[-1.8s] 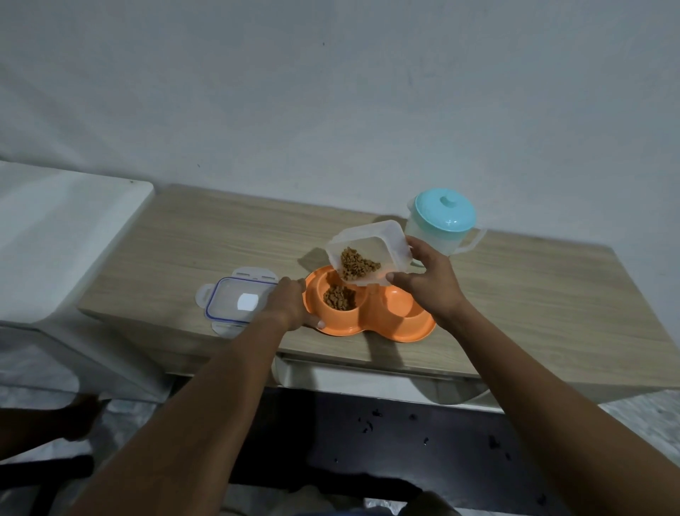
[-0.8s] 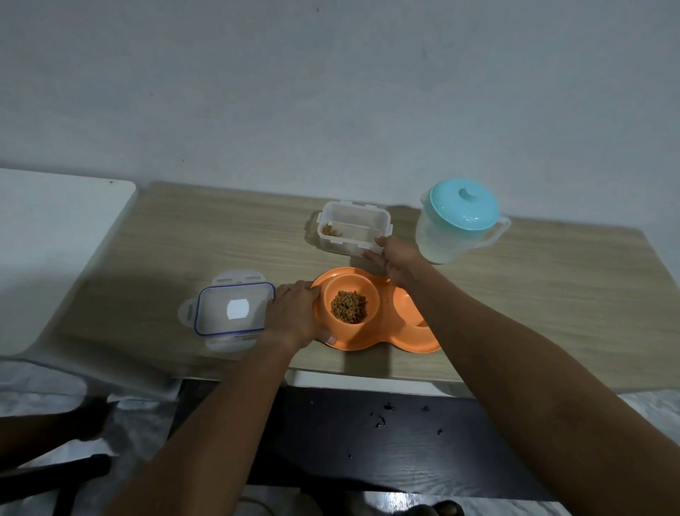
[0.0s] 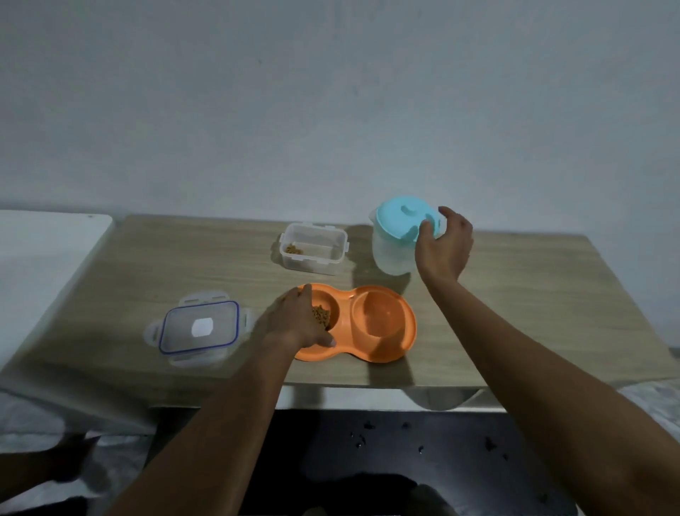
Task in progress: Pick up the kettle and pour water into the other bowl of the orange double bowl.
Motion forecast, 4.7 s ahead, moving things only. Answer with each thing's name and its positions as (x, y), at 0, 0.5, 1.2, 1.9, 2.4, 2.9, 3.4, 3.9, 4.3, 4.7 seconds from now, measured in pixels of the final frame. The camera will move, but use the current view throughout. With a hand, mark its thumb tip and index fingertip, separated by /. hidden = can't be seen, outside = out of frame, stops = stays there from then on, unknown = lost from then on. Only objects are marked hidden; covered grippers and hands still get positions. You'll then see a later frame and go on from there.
plastic pitcher with turquoise lid: (403, 235) (404, 235) (448, 257) (468, 290) (461, 299) (461, 301) (463, 293) (466, 291) stops
left hand: (336, 348)/(306, 281) (346, 347)/(321, 283) stops
right hand: (428, 221)/(441, 210) (426, 214)/(426, 240) (468, 240)/(466, 264) (476, 263)/(505, 289) (449, 270)/(489, 290) (442, 275)/(491, 288) (442, 268)/(491, 280) (444, 265)/(498, 274) (444, 269)/(497, 276) (445, 264)/(498, 270)

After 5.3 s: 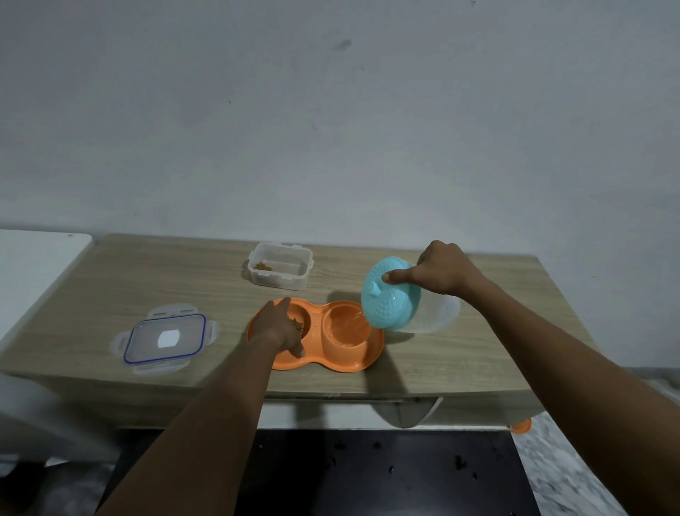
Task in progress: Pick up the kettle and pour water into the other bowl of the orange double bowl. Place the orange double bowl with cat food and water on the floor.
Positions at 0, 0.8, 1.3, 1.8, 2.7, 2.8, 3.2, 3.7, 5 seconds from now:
orange double pet bowl: (317, 335) (317, 335) (317, 335) (317, 335) (317, 335) (317, 335) (319, 335) (410, 338) (643, 386)
plastic pitcher with turquoise lid: (408, 298) (410, 299) (407, 292) (390, 267) (355, 252) (355, 252) (355, 252) (355, 252) hidden
left hand: (302, 356)/(284, 296) (303, 355)/(284, 296) (304, 355)/(285, 296) (304, 356)/(284, 296) (311, 346)/(283, 294) (306, 320)/(271, 295) (268, 322)/(269, 327) (368, 329)/(362, 322) (626, 381)/(621, 382)
right hand: (383, 275)/(429, 279) (389, 276)/(432, 284) (394, 270)/(434, 279) (398, 244)/(415, 273) (390, 273)/(395, 286) (386, 300)/(390, 309) (378, 332)/(374, 340) (477, 343)/(476, 344) outside

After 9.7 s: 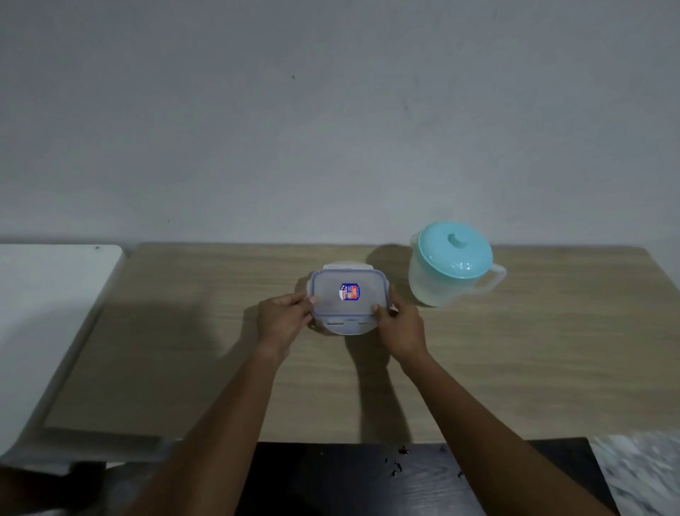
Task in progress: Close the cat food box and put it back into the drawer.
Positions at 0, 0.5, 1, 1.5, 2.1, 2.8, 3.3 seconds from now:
clear plastic food box: (348, 303) (347, 307) (344, 307) (345, 354) outside (345, 435) (336, 405)
clear lid with blue seal: (348, 294) (346, 301) (340, 305) (351, 398) outside (349, 475) (339, 437)
left hand: (315, 301)/(307, 296) (323, 303)/(306, 266) (335, 336)/(310, 269) (337, 403)/(310, 358) outside (337, 476)/(321, 450) (326, 425)/(320, 438)
right hand: (373, 305)/(383, 287) (353, 321)/(371, 269) (358, 338)/(365, 261) (361, 399)/(377, 342) outside (358, 470)/(370, 430) (349, 418)/(363, 408)

